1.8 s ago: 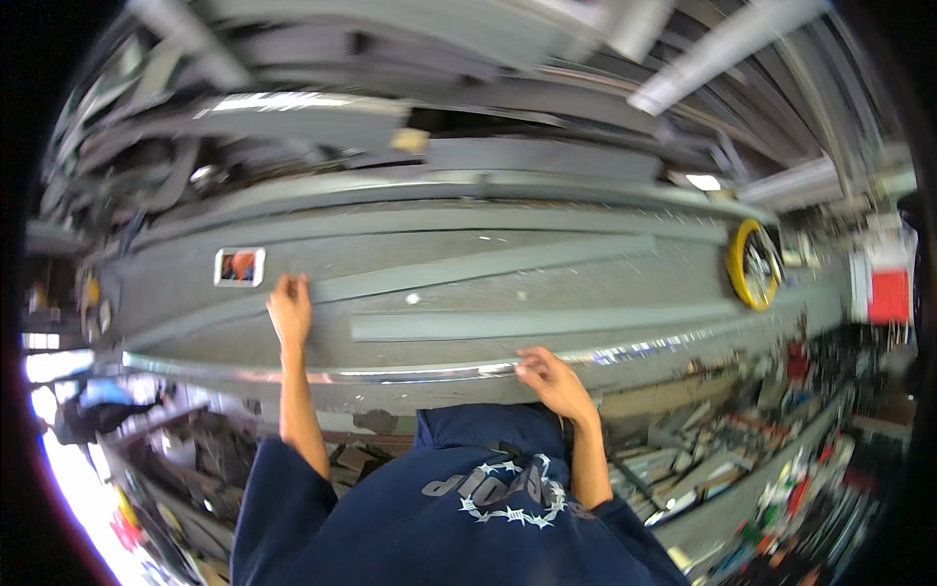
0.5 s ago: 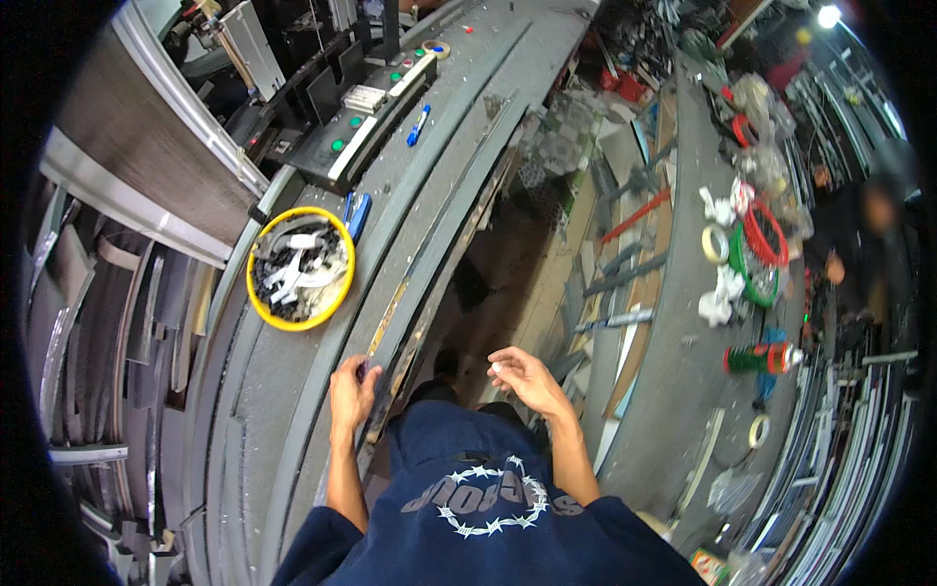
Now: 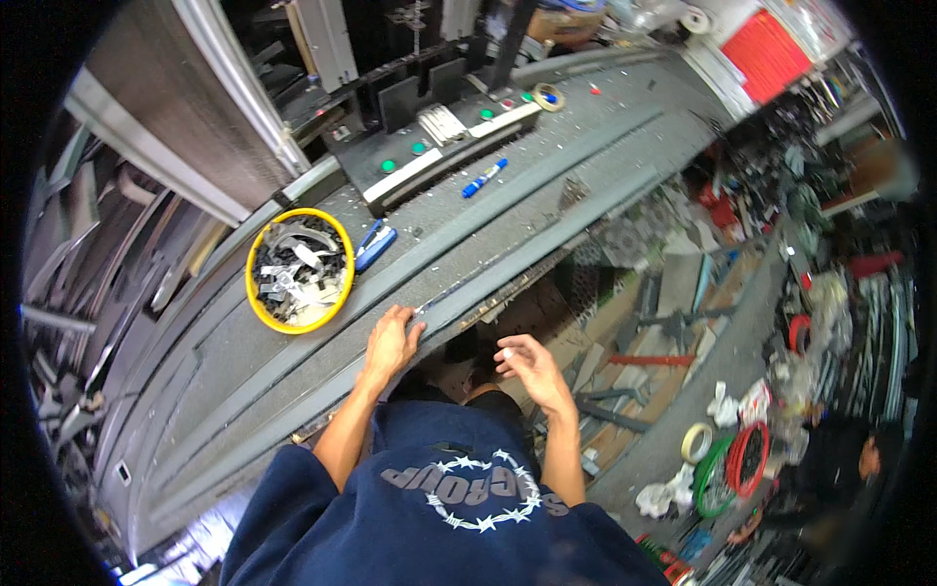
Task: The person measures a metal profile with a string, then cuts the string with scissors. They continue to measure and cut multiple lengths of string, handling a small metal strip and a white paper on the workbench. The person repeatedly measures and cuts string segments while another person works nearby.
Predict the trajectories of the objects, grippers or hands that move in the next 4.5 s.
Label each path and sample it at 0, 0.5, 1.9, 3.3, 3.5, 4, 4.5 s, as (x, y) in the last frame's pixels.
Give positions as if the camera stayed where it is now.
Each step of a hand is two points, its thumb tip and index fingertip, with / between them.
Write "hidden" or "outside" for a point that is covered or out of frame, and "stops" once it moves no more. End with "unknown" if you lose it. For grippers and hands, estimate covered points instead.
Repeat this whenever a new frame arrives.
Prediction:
long grey metal profile: (373, 290) (373, 290) (393, 320) (394, 335) stops
long grey metal profile: (406, 325) (396, 343) stops
left hand: (421, 326)/(413, 313) (317, 366)/(298, 347) (254, 425)/(244, 408) (241, 446)/(232, 430) stops
right hand: (506, 350)/(500, 344) (481, 248)/(476, 225) (404, 304)/(398, 290) (491, 258)/(484, 241) (489, 257)/(479, 239) (489, 259)/(480, 241) (500, 251)/(491, 232)

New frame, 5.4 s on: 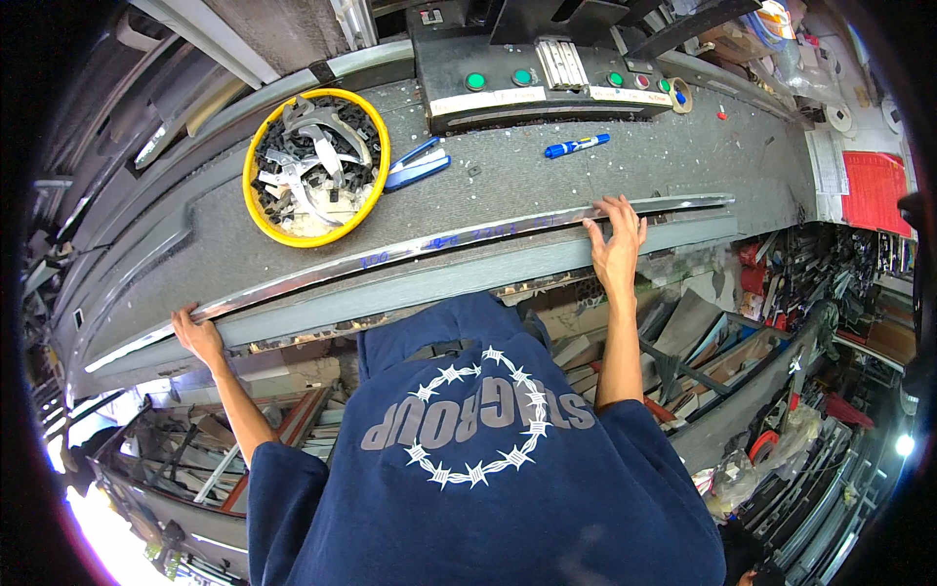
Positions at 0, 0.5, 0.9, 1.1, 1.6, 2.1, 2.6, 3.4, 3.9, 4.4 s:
long grey metal profile: (395, 253) (309, 277) (296, 282) (299, 287) (306, 285) (323, 282) (325, 279) (327, 278) (363, 255) (833, 165)
long grey metal profile: (401, 290) (401, 290) (401, 290) (401, 290) (401, 290) (329, 304) (314, 312) (311, 309) (368, 282) (846, 177)
left hand: (200, 322)/(191, 305) (218, 318)/(208, 300) (230, 313)/(221, 302) (232, 306)/(225, 300) (241, 292)/(234, 289) (289, 339)/(253, 287) (280, 333)/(259, 290) (262, 334)/(246, 292) (359, 322)/(345, 294) (719, 522)/(744, 463)
right hand: (589, 224)/(597, 206) (549, 231)/(548, 210) (556, 227)/(558, 202) (552, 233)/(552, 204) (566, 244)/(567, 210) (546, 274)/(542, 220) (544, 273)/(539, 220) (530, 265)/(523, 218) (524, 264)/(527, 213) (652, 297)/(650, 288)

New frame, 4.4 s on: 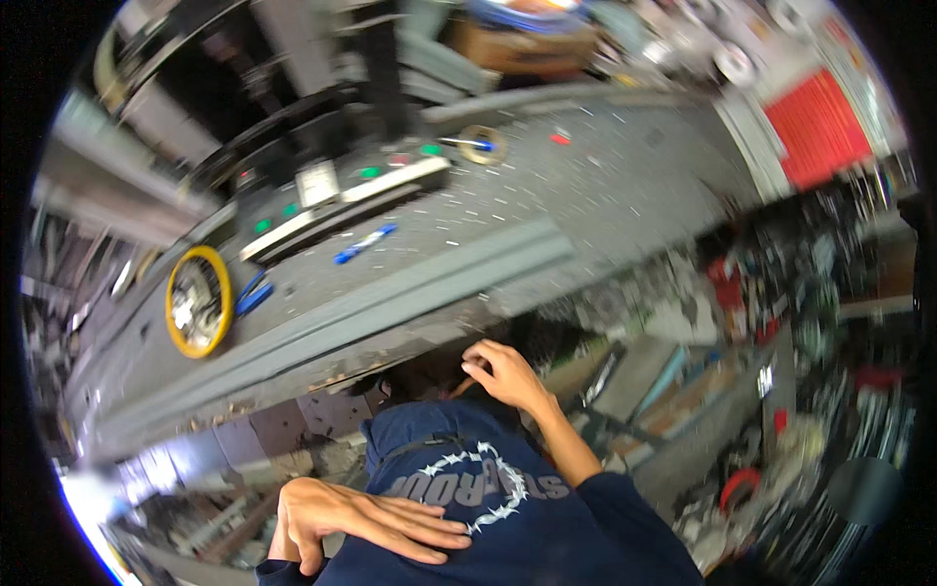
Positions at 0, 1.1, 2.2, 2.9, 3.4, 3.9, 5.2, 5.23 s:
thin grey string: hidden hidden (704, 97) (689, 105) (693, 119) (718, 126) (730, 168) (729, 169)
left hand: (289, 572)/(444, 558) (740, 319)/(718, 346) (706, 221)/(696, 220) (711, 199)/(700, 194) (718, 137)/(713, 134) (691, 46)/(682, 37) (716, 169)/(716, 173) (717, 170)/(716, 175)
right hand: (468, 368)/(471, 359) (648, 328)/(645, 330) (704, 80)/(698, 81) (692, 103)/(687, 107) (683, 113)/(679, 121) (703, 140)/(698, 148) (738, 166)/(729, 168) (740, 169)/(731, 172)

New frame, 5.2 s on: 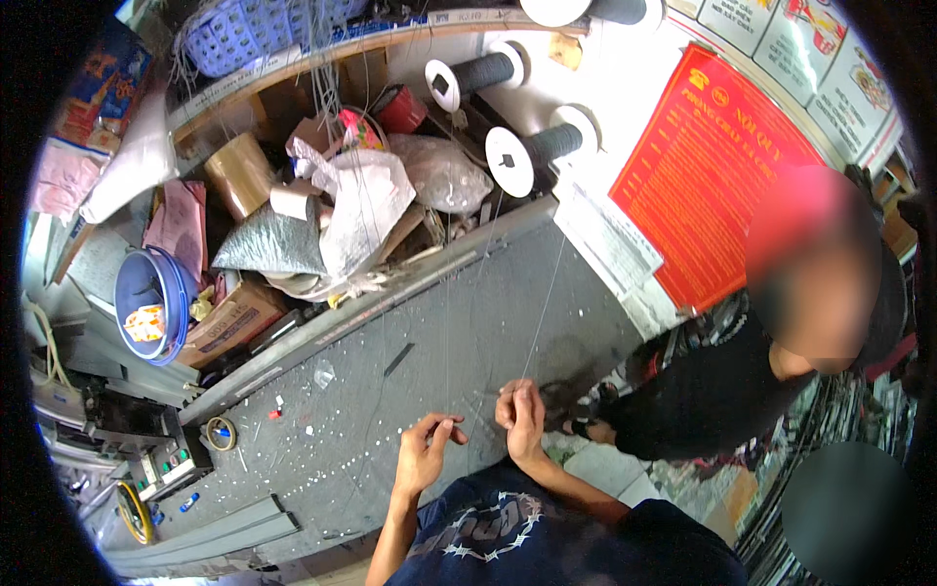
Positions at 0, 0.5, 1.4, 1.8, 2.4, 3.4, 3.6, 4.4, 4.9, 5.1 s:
thin grey string: (490, 398) (459, 490) (414, 506) (348, 509) (362, 474) (387, 475) (384, 471) (345, 468) (299, 483) (317, 490)
left hand: (447, 423)/(459, 421) (416, 481)/(429, 481) (375, 531)/(390, 534) (358, 522)/(364, 525) (312, 489)/(319, 490) (371, 471)/(383, 467) (347, 465)/(357, 461) (263, 462)/(268, 452) (257, 479)/(261, 473) (298, 498)/(299, 493)
right hand: (517, 388)/(502, 395) (503, 478)/(488, 484) (444, 441)/(434, 441) (350, 514)/(356, 499) (414, 455)/(424, 462) (388, 477)/(399, 477) (416, 476)/(426, 478) (460, 466)/(471, 466) (420, 463)/(427, 455) (354, 488)/(351, 471)

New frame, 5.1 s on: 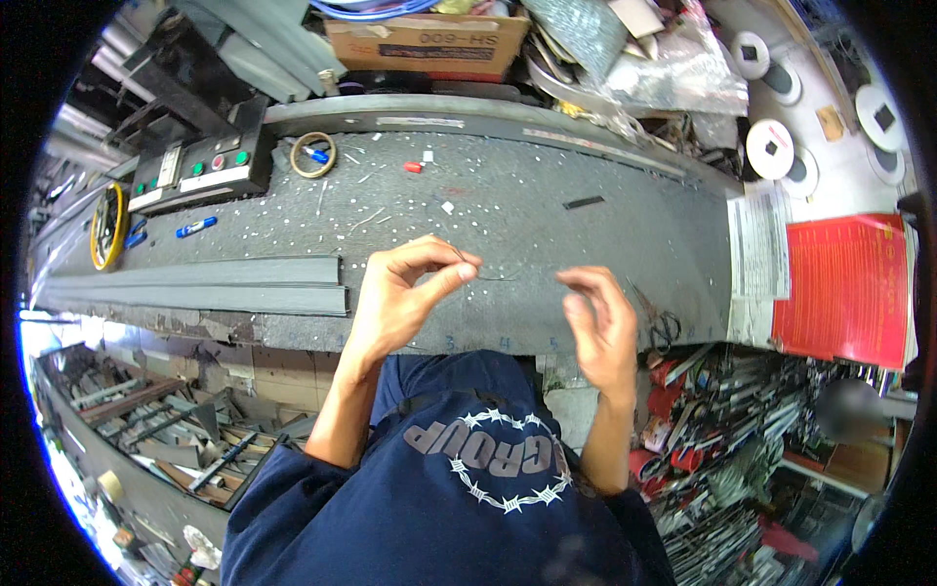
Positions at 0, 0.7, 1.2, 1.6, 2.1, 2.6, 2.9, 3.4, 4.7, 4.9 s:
thin grey string: (512, 278) (510, 299) (504, 290) (503, 293) (510, 304) (597, 293) (597, 279) (571, 301) (733, 269) (668, 261)
left hand: (469, 275)/(472, 270) (495, 310)/(500, 301) (487, 296)/(495, 284) (493, 308)/(499, 295) (498, 313)/(495, 313) (588, 386)/(585, 380) (554, 355)/(539, 358) (535, 280)/(533, 285) (518, 212)/(517, 211) (639, 267)/(641, 271)
right hand: (563, 300)/(566, 279) (516, 291)/(517, 286) (513, 288)/(509, 292) (504, 300)/(496, 308) (510, 313)/(509, 316) (592, 256)/(592, 248) (618, 246)/(619, 238) (582, 336)/(579, 332) (818, 321)/(814, 318) (692, 264)/(688, 267)

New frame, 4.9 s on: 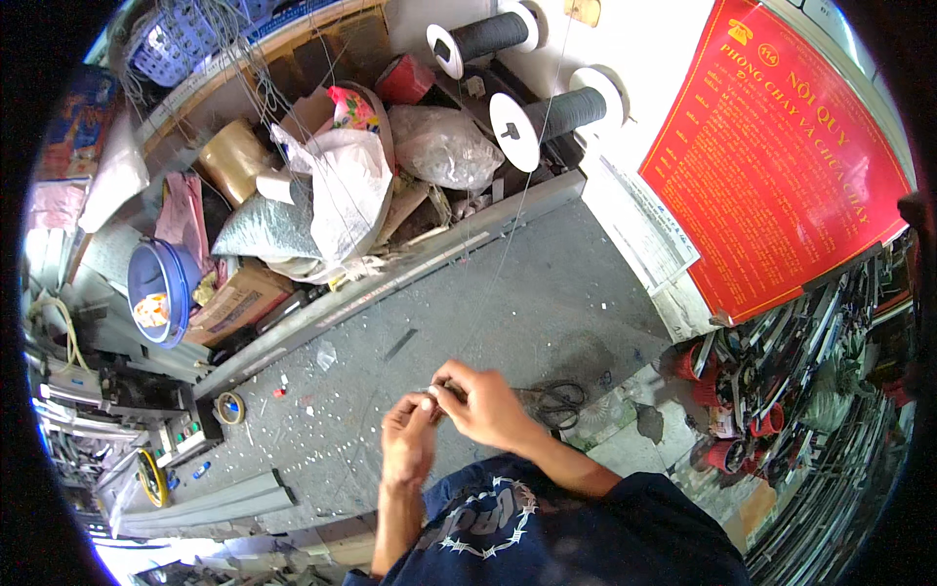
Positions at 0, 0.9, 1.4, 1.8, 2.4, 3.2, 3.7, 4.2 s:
thin grey string: (436, 385) (431, 385) (427, 399) (426, 403) (424, 410) (419, 407) (364, 406) (381, 418)
black-handled scissors: (545, 398) (545, 398) (545, 398) (545, 398) (545, 398) (541, 398) (594, 411) (564, 288)
left hand: (418, 405)/(426, 405) (385, 383)/(390, 380) (377, 393)/(377, 387) (364, 395)/(368, 393) (404, 403)/(408, 403) (283, 422)/(286, 412) (210, 449)/(212, 432) (352, 442)/(358, 441)
right hand: (447, 381)/(457, 380) (482, 411)/(490, 405) (487, 421)/(495, 415) (498, 424)/(505, 417) (463, 417)/(461, 386) (551, 400)/(557, 386) (604, 429)/(614, 420) (390, 439)/(382, 412)

